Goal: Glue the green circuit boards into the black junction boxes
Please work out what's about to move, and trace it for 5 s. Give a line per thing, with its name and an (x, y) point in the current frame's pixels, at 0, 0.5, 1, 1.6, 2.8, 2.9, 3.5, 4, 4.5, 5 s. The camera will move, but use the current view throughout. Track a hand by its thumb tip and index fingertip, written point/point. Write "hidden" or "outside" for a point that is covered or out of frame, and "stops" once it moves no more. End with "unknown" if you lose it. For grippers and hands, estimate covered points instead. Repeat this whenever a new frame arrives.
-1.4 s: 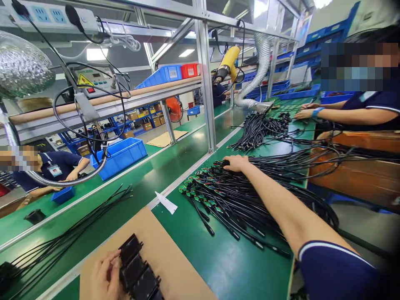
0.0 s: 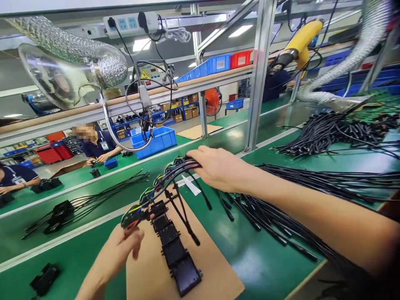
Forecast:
round green circuit board with cables: (170, 168) hidden hidden (172, 220) (156, 203) stops
round green circuit board with cables: (158, 181) hidden hidden (174, 234) (172, 236) (172, 237) (159, 217) stops
round green circuit board with cables: (147, 196) hidden hidden (180, 256) (178, 256) (178, 256) (178, 256) (179, 258) (179, 265) (168, 231)
round green circuit board with cables: (133, 213) hidden hidden (178, 271) (161, 238) stops
round green circuit board with cables: (127, 221) (56, 255) (80, 265) hidden hidden hidden hidden hidden hidden hidden
left hand: (142, 229)/(148, 229) (113, 218)/(159, 186) (129, 253)/(134, 221) outside/(169, 251) (158, 258)/(158, 256) (162, 268)/(163, 269) (142, 230)/(144, 235) (165, 277)/(166, 273) (163, 277)/(166, 279) (152, 241)/(153, 249)
right hand: (192, 169)/(191, 164) (152, 178)/(157, 187) (159, 184)/(155, 177) (183, 217)/(177, 210) (177, 241)/(176, 231) (180, 247)/(178, 237) (172, 211)/(171, 215) (182, 252)/(182, 245) (192, 266)/(190, 261) (180, 221)/(180, 227)

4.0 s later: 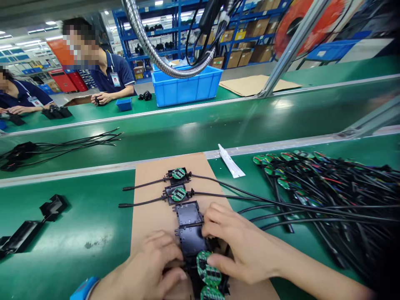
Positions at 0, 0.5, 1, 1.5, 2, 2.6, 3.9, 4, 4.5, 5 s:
white glue tube: (231, 163) (231, 163) (231, 163) (231, 163) (231, 163) (231, 163) (231, 163) (231, 163) (228, 162) (179, 172)
round green circuit board with cables: (209, 268) (206, 275) (191, 214) (188, 212) stops
round green circuit board with cables: (212, 295) (212, 295) (212, 295) (212, 295) outside (192, 241) stops
round green circuit board with cables: hidden hidden hidden hidden outside hidden (198, 281) (197, 283) (200, 287) (200, 287)
left hand: (182, 275)/(183, 268) (178, 270)/(182, 274) (167, 219)/(166, 225) (174, 262)/(177, 254) (179, 297)/(185, 296) (169, 242)/(172, 242) (155, 281)/(154, 290) (154, 286)/(152, 293) (173, 228)/(168, 237) (186, 190)/(187, 204)
right hand: (213, 259)/(213, 246) (225, 284)/(227, 282) (209, 206)/(206, 211) (215, 257)/(212, 250) outside (218, 225)/(213, 231) (244, 259)/(240, 265) (244, 264)/(235, 264) (220, 155)/(229, 162) (184, 188)/(189, 194)

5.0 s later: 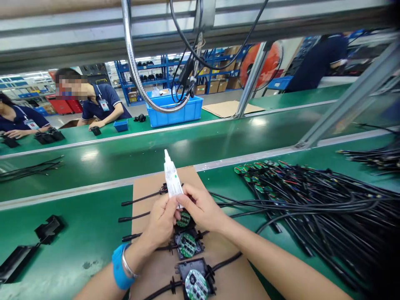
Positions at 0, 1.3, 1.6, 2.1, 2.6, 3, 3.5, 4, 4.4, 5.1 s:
white glue tube: (173, 182) (178, 151) (168, 159) (165, 162) (170, 165) (173, 163) (173, 161) (165, 175) (165, 177) (169, 175)
left hand: (179, 195)/(181, 208) (168, 193)/(173, 196) (178, 209)/(180, 197) (179, 210)/(180, 197) (179, 210)/(179, 197) (179, 211)/(179, 198) (179, 213)/(179, 198) (184, 236)/(181, 215) stops
right hand: (177, 192)/(181, 198) (169, 144)/(166, 150) (164, 148)/(167, 160) (161, 151)/(166, 162) (166, 153)/(171, 166) (170, 151)/(174, 164) (171, 150)/(175, 162) (160, 165)/(166, 179) (161, 168)/(167, 182) (165, 165)/(172, 179)

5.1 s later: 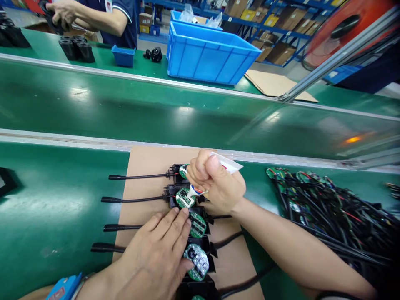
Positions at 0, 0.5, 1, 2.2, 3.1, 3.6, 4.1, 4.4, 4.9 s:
white glue tube: (212, 175) (236, 192) (219, 208) (280, 244) outside (254, 283) hidden hidden hidden
left hand: (194, 261)/(192, 222) (202, 283)/(202, 249) (201, 286)/(199, 251) outside/(201, 290) outside outside/(195, 299) outside outside outside
right hand: (213, 154)/(210, 180) (242, 165)/(233, 195) (219, 189)/(218, 215) (304, 226)/(278, 256) outside (253, 268)/(240, 283) unknown

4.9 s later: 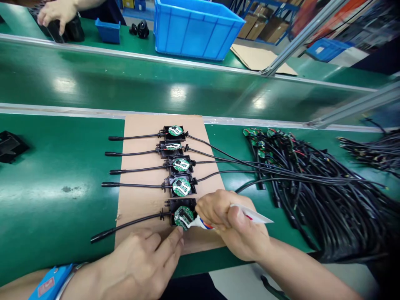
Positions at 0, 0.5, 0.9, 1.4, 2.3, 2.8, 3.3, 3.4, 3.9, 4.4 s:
white glue tube: (231, 218) (223, 208) (232, 220) (226, 255) (228, 149) (228, 128) stops
round green circuit board with cables: (184, 217) (184, 217) (184, 217) (184, 217) (184, 217) (193, 209) (187, 211) (186, 209) (184, 208) (183, 207)
left hand: (166, 258)/(183, 241) (164, 258)/(183, 242) (164, 260)/(183, 242) (189, 234)/(201, 219) (154, 216)/(158, 207) (161, 220)/(163, 223) (169, 212)/(169, 216) (168, 211)/(169, 215) (169, 210)/(171, 214) (160, 217)/(163, 218)
right hand: (235, 208)/(228, 227) (229, 197)/(223, 217) (245, 228)/(236, 238) unknown

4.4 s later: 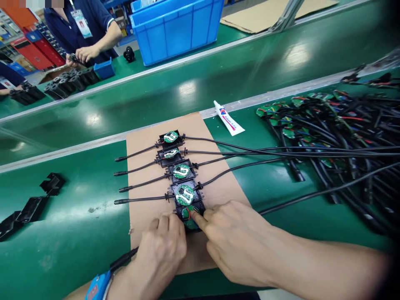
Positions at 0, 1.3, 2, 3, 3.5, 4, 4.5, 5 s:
round green circuit board with cables: (191, 217) hidden (194, 218) (192, 231) stops
left hand: (166, 231)/(172, 231) (186, 243)/(202, 218) (187, 245)/(202, 222) (167, 197)/(170, 199) (166, 196)/(172, 198) (165, 199)/(173, 203) (163, 199)/(178, 193) (175, 207)/(188, 207)
right hand: (210, 237)/(199, 223) (216, 215)/(216, 222) (217, 218)/(213, 223) (214, 199)/(208, 205) (201, 203)/(191, 197) (201, 204)/(190, 197) (206, 202)/(198, 200) (204, 189)/(208, 198)

